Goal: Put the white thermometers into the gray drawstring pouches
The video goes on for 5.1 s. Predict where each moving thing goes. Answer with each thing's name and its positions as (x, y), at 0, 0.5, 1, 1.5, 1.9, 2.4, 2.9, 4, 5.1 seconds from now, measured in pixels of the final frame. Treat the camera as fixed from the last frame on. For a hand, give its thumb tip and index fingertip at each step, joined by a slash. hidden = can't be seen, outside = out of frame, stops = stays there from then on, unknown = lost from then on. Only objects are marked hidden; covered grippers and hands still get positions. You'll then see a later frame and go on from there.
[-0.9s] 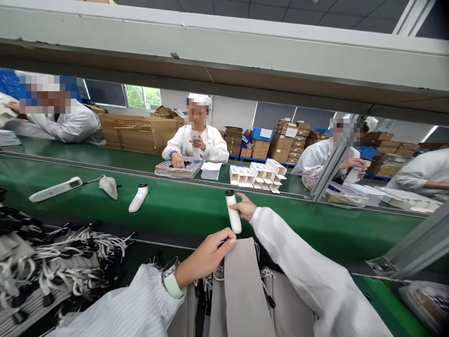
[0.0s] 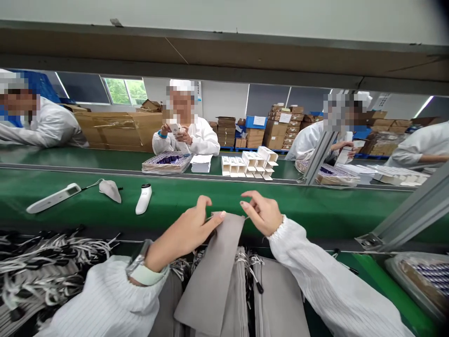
gray drawstring pouch: (210, 271) (218, 270) (270, 213) stops
white thermometer: (144, 198) (144, 198) (144, 198) (144, 198) (144, 198) (188, 203) (220, 187) hidden hidden
gray drawstring pouch: hidden hidden (223, 301) (219, 300) (233, 294) (216, 285) (211, 279) (220, 277) (258, 199)
left hand: (223, 214)/(216, 219) (226, 225)/(229, 240) (219, 266)/(220, 272) (222, 241)/(211, 258) (223, 263)/(214, 272) (219, 276)/(209, 275) (222, 234)/(221, 242) (228, 223)/(226, 229) (235, 248)/(233, 246)
right hand: (244, 202)/(242, 198) (219, 238)/(220, 213) (270, 204)/(277, 193) (233, 280)/(232, 274) (223, 218)/(217, 224) (183, 194)/(189, 185) (231, 168)/(236, 162) (235, 205)/(232, 237) (265, 182)/(265, 180)

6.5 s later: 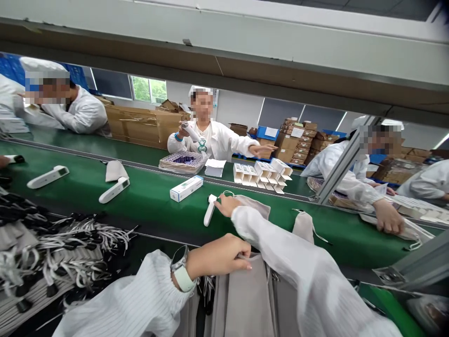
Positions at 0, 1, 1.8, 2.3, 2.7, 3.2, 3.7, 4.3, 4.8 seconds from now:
gray drawstring pouch: (247, 298) (253, 284) (266, 284) (283, 246) (279, 221) (288, 225) (322, 235) stops
white thermometer: (114, 190) (114, 190) (114, 190) (114, 190) (114, 190) (114, 190) (114, 190) (114, 190) (221, 207)
gray drawstring pouch: hidden hidden hidden hidden (254, 305) (258, 306) (251, 300) (252, 293) (250, 285)
left hand: (255, 268)/(244, 268) (252, 229)/(251, 235) (265, 267)/(247, 301) (271, 261)/(273, 266) (250, 273)/(261, 258) (260, 271)/(249, 274) (253, 246)/(236, 252) (253, 253)/(243, 260) (247, 243)/(238, 254)

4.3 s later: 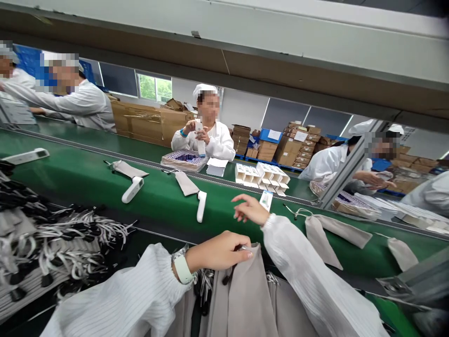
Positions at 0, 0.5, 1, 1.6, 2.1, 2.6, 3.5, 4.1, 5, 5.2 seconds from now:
white thermometer: (201, 206) (221, 206) (270, 210) hidden hidden hidden hidden hidden hidden hidden
gray drawstring pouch: (250, 295) (249, 285) (284, 291) (274, 283) hidden (278, 232) (378, 252) stops
white thermometer: (133, 189) (133, 189) (133, 189) (133, 189) (133, 189) (133, 189) (216, 201) (285, 227) hidden hidden
gray drawstring pouch: hidden hidden hidden hidden hidden (235, 307) (237, 294) (256, 287) hidden (292, 221)
left hand: (252, 254)/(242, 260) (246, 243)/(237, 254) (251, 232)/(248, 241) (240, 239)/(218, 250) (244, 214)/(247, 230) (238, 263)/(236, 267) (247, 262)/(237, 265) (254, 235)/(249, 240) (261, 237)/(258, 262) (249, 257)/(249, 255)
right hand: (236, 207)/(234, 204) (220, 205)/(226, 192) (260, 207)/(261, 191) (267, 208)/(271, 221) (247, 255)/(237, 227) (273, 221)/(279, 211) (216, 201)/(220, 201) (262, 220)/(257, 216) (244, 260)/(242, 239) (281, 208)/(291, 200)

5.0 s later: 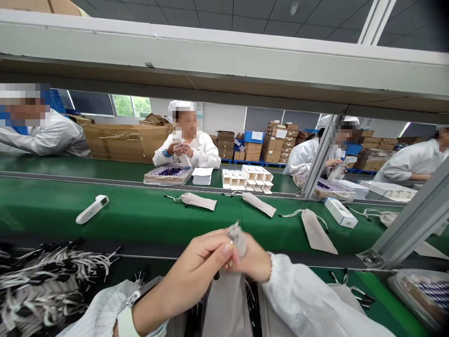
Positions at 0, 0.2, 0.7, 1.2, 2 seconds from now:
gray drawstring pouch: hidden (264, 218) (275, 222) stops
gray drawstring pouch: hidden (224, 302) (226, 298) (234, 288) (233, 285)
left hand: (232, 239)/(233, 263) (232, 260)/(234, 258) (222, 273)/(220, 271) (231, 262)/(222, 270) (231, 262)/(222, 269)
right hand: (225, 264)/(223, 244) (262, 207)/(271, 197) (243, 233)/(240, 223) (246, 274)/(243, 271) (241, 275)/(237, 272)

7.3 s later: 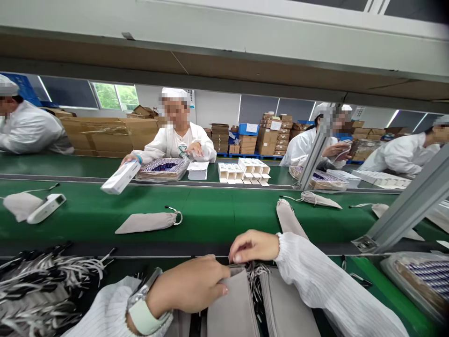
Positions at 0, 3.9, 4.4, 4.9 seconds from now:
gray drawstring pouch: (232, 305) outside outside (235, 315)
right hand: (234, 260)/(230, 262) (219, 252)/(221, 259) (237, 280)/(241, 269) (235, 287)/(231, 267)

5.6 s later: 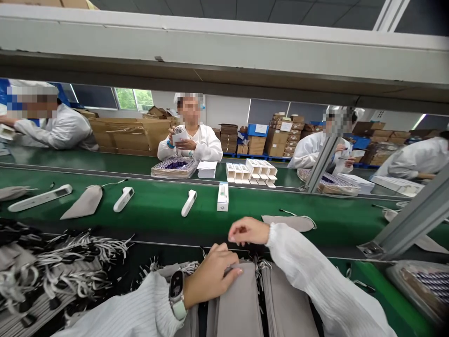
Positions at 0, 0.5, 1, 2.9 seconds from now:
white thermometer: (189, 202) (197, 199) (245, 205) hidden
gray drawstring pouch: (239, 301) (238, 288) (238, 275) hidden
left hand: (240, 267)/(236, 273) (237, 273)/(238, 278) (234, 249)/(233, 256) (230, 258)/(238, 255)
right hand: (229, 239)/(228, 241) (190, 206)/(192, 203) (247, 209)/(254, 182) unknown

